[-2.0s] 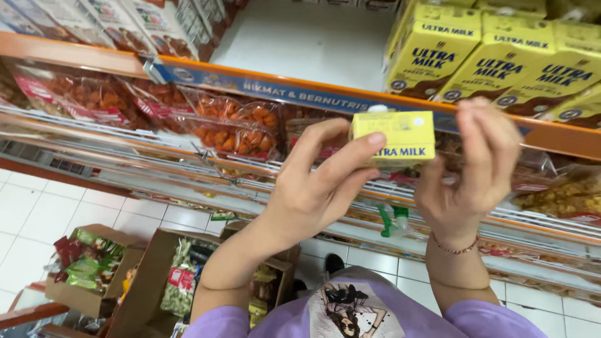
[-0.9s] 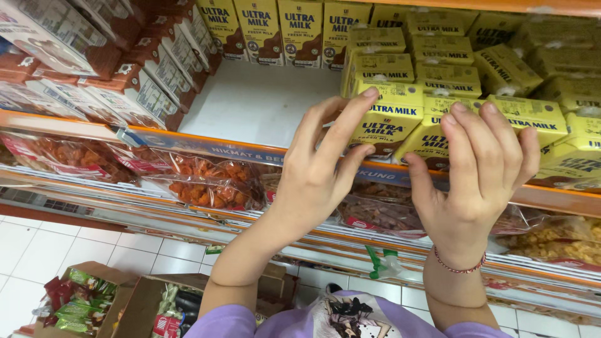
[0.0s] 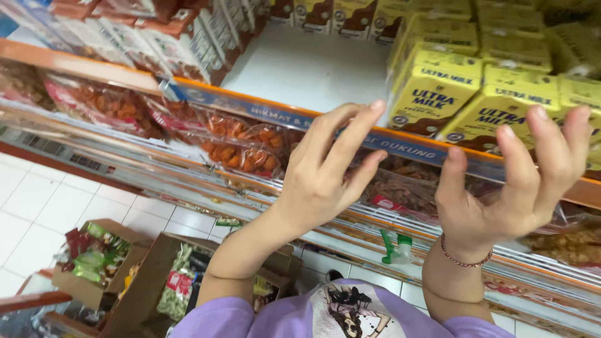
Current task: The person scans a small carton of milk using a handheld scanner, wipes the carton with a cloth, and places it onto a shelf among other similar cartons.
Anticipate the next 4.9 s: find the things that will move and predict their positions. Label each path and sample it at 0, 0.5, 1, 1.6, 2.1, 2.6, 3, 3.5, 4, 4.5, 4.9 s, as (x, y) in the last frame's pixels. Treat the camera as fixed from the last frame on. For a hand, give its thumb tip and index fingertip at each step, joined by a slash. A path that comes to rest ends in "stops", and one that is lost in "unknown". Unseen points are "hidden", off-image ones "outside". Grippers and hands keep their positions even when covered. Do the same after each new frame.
yellow Ultra Milk carton: hidden hidden (268, 261) (263, 261) (275, 255) (272, 263) (271, 270) (272, 243) (253, 274) (264, 235) (251, 282)
olive green cloth: hidden hidden (223, 324) (223, 324) (223, 324) (222, 313) (202, 264) (229, 260) (180, 265) (225, 270) (183, 260)
left hand: (380, 151)/(375, 107) (236, 251)/(224, 232) (264, 271)/(258, 252) (271, 276)/(263, 249) (254, 290)/(239, 299) (227, 315)/(228, 294) (252, 286)/(231, 261) (278, 297)/(267, 286) (243, 285)/(224, 268) (266, 315)/(258, 289) (245, 287)/(232, 265)
right hand: (453, 142)/(499, 126) (285, 213)/(289, 198) (262, 258)/(257, 249) (268, 268)/(260, 246) (274, 259)/(270, 247) (277, 258)/(262, 258) (269, 268)/(253, 264) (279, 248)/(259, 241) (252, 273)/(248, 258) (272, 241)/(270, 228) (251, 272)/(242, 260)

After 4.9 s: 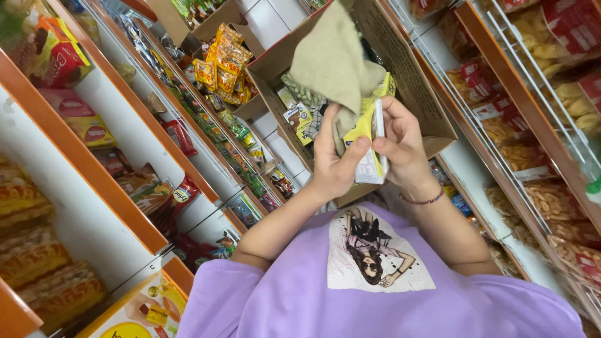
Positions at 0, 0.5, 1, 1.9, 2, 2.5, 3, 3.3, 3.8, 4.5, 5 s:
yellow Ultra Milk carton: (368, 139) (393, 104) (409, 109) (460, 89) (447, 88) (432, 97) (407, 86) (391, 80) (406, 93) (397, 112) (390, 125)
olive green cloth: (336, 70) (358, 102) (356, 118) (363, 133) (360, 135) (307, 169) stops
black and white checked cloth: (319, 121) (319, 121) (319, 121) (319, 121) (319, 121) (362, 101) (404, 106) (397, 137) (388, 165) (338, 155) (322, 138)
left hand: (357, 140)/(344, 101) (381, 160)/(380, 135) (346, 153)/(356, 132) (348, 171)/(345, 163) (347, 146)/(347, 138) (347, 115)/(342, 108) (397, 169)/(392, 109) (420, 172)/(411, 138) (400, 180)/(390, 147) (398, 163)/(383, 125) (359, 132)/(328, 114)
right hand: (387, 130)/(368, 103) (411, 112)/(381, 94) (419, 105)/(392, 93) (483, 84)/(471, 51) (481, 86)/(458, 56) (459, 89)/(439, 59) (420, 99)/(394, 80) (433, 102)/(398, 78) (434, 104)/(393, 72) (394, 126)/(383, 101) (371, 163)/(402, 102)

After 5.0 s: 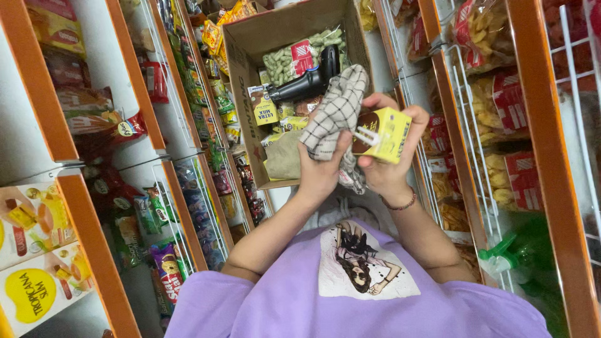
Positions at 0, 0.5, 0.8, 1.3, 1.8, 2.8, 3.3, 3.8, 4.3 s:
yellow Ultra Milk carton: (381, 134) (410, 99) (399, 103) (387, 107) (406, 99) (422, 95) (421, 100) (500, 122) outside
black and white checked cloth: (335, 120) (322, 118) (321, 146) (336, 128) stops
black handheld barcode scanner: (313, 80) (313, 80) (313, 80) (338, 70) (376, 131) (364, 134) (342, 77) (337, 77) (337, 77)
left hand: (348, 134)/(322, 109) (319, 152)/(321, 108) (334, 143)/(327, 116) (325, 97)/(315, 65) (362, 174)/(356, 145) (347, 173)/(343, 138) (340, 103)/(331, 70) (480, 138)/(513, 70) unknown
right hand: (355, 166)/(397, 115) (382, 99)/(438, 88) (388, 96)/(425, 81) (388, 96)/(407, 85) (411, 85)/(425, 77) (432, 81)/(445, 73) (427, 85)/(444, 77) (497, 136)/(542, 88) outside

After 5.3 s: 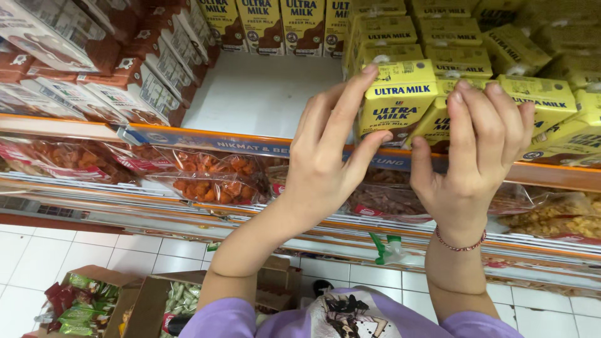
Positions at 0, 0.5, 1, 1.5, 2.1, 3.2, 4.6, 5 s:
yellow Ultra Milk carton: (397, 101) (401, 105) (394, 106) (384, 120) stops
yellow Ultra Milk carton: hidden hidden hidden hidden hidden (245, 286) (280, 178) (300, 141)
left hand: (388, 133)/(366, 77) (379, 134)/(391, 87) (377, 138)/(378, 93) (376, 145)/(370, 97) (226, 283)/(206, 265) (245, 294)/(240, 305) (272, 203)/(253, 187) (284, 158)/(269, 141)
right hand: (417, 130)/(452, 96) (419, 131)/(445, 101) (417, 132)/(424, 103) (421, 138)/(438, 100) (284, 236)/(288, 218) (251, 287)/(242, 275) (339, 182)/(352, 161) (353, 167)/(359, 136)

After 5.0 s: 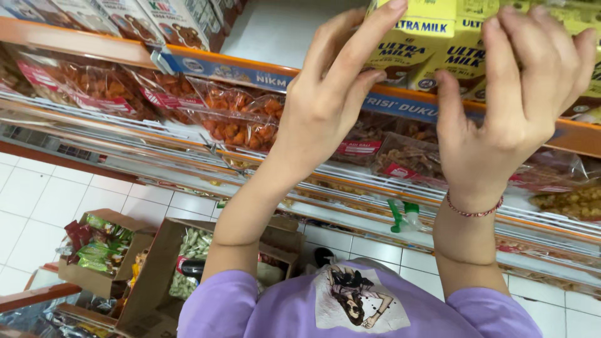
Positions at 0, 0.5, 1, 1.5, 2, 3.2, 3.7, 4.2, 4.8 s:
yellow Ultra Milk carton: (408, 45) (403, 38) (400, 42) (394, 42) hidden hidden hidden hidden hidden
yellow Ultra Milk carton: hidden hidden hidden hidden hidden (239, 277) (239, 277) (246, 266) (244, 253)
olive green cloth: (277, 327) (277, 327) (277, 327) (277, 327) (277, 327) (277, 327) (255, 296) (251, 234) (227, 259)
black and white checked cloth: hidden hidden hidden hidden hidden (182, 278) (140, 293) stops
left hand: (368, 77)/(377, 36) (377, 71)/(367, 16) (366, 75)/(352, 45) (353, 126)/(337, 78) (241, 247)/(225, 230) (218, 268)/(209, 252) (230, 261)/(227, 249) (249, 269)/(240, 253) (225, 242)/(225, 228)
right hand: (450, 97)/(485, 45) (445, 96)/(485, 44) (440, 97)/(481, 50) (473, 94)/(504, 74) (257, 203)/(257, 193) (267, 287)/(251, 272) (266, 291)/(265, 276) (258, 233)/(253, 218) (256, 256)/(248, 240)

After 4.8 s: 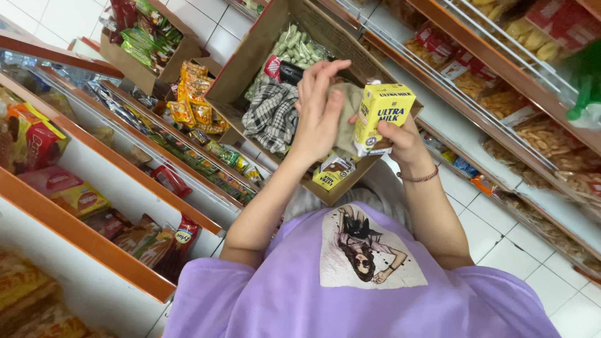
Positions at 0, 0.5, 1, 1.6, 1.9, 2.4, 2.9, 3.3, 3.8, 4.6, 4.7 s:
yellow Ultra Milk carton: (382, 117) (403, 102) (400, 79) (397, 115) (391, 114) (403, 109) (355, 145) (351, 133) (405, 74) (362, 108) (360, 104)
olive green cloth: (347, 117) (305, 91) (372, 104) (323, 132) (356, 122) (366, 152) (323, 103) (309, 109) (363, 141) (331, 144) (331, 144)
black and white checked cloth: (270, 115) (270, 115) (270, 115) (270, 115) (270, 115) (270, 115) (270, 115) (270, 115) (270, 115) (275, 99) (273, 92)
left hand: (344, 92)/(346, 70) (309, 99)/(312, 83) (391, 133)/(380, 105) (342, 181)/(336, 124) (382, 142)/(359, 104) (379, 166)/(372, 145) (363, 143)/(346, 102) (320, 133)/(324, 114) (380, 160)/(369, 139) (261, 120)/(260, 81) (269, 117)/(252, 88)
right hand: (382, 125)/(365, 98) (397, 101)/(375, 91) (396, 100)/(375, 80) (410, 115)/(377, 80) (399, 120)/(379, 87) (423, 112)/(400, 86) (372, 117)/(365, 104) (353, 157)/(344, 115) (440, 72)/(393, 65) (376, 98)/(346, 85) (368, 90)/(335, 88)

